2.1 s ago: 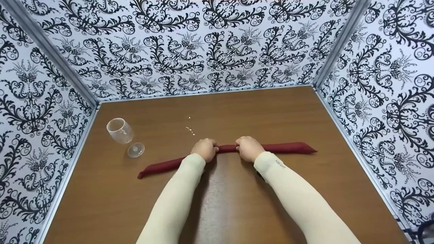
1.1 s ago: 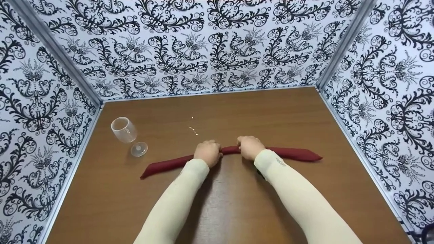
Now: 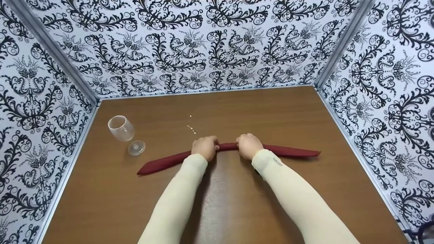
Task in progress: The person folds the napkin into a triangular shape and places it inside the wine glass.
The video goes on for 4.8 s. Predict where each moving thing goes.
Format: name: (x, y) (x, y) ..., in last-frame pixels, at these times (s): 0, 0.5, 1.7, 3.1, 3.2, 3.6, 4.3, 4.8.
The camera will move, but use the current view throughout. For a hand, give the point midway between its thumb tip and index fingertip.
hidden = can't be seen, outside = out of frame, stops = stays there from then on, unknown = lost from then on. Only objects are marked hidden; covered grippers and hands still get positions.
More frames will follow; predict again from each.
left hand: (220, 148) (218, 152) (207, 150) (210, 149) stops

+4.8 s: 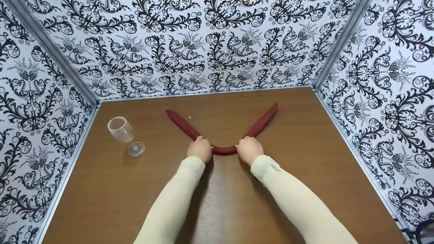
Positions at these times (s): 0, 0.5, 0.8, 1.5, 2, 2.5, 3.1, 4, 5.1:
dark red cloth napkin: (224, 150) (225, 152) (225, 154) (228, 133) (226, 130) stops
left hand: (212, 148) (213, 146) (215, 146) (221, 147) (225, 148) (226, 147) (221, 145) (221, 145) (203, 137)
right hand: (239, 148) (239, 149) (237, 148) (232, 149) (230, 149) (228, 150) (226, 152) stops

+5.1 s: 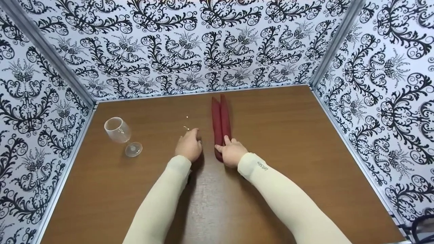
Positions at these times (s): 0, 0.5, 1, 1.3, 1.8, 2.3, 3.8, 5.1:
clear wine glass: (121, 136) (121, 136) (121, 136) (121, 136) (121, 136) (121, 133) (121, 133) (149, 126)
left hand: (201, 137) (187, 126) (159, 111) (135, 110) (125, 116) (116, 123) (119, 126) (149, 118)

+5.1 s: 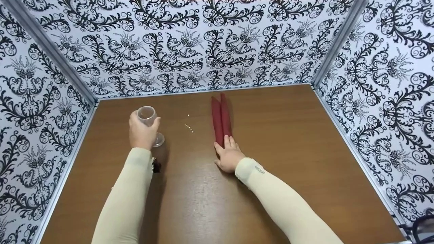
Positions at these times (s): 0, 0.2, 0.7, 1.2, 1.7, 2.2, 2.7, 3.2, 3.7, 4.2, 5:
clear wine glass: (150, 124) (155, 122) (170, 120) (179, 118) (183, 118) stops
left hand: (150, 116) (156, 114) (171, 112) (181, 110) (185, 111) (188, 112) (189, 112) (187, 112) stops

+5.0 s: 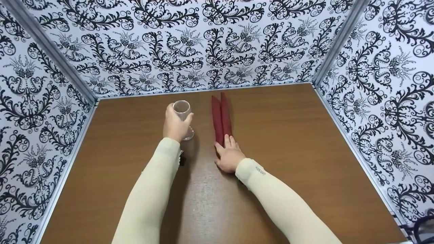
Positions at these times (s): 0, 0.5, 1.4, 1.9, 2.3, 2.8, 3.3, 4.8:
clear wine glass: (184, 118) (188, 118) (206, 118) stops
left hand: (185, 110) (190, 110) (207, 111) (207, 118) (208, 139) (209, 145) stops
right hand: (216, 153) (216, 153) (217, 153) (216, 152) (216, 153) (216, 152) (216, 149) (223, 141)

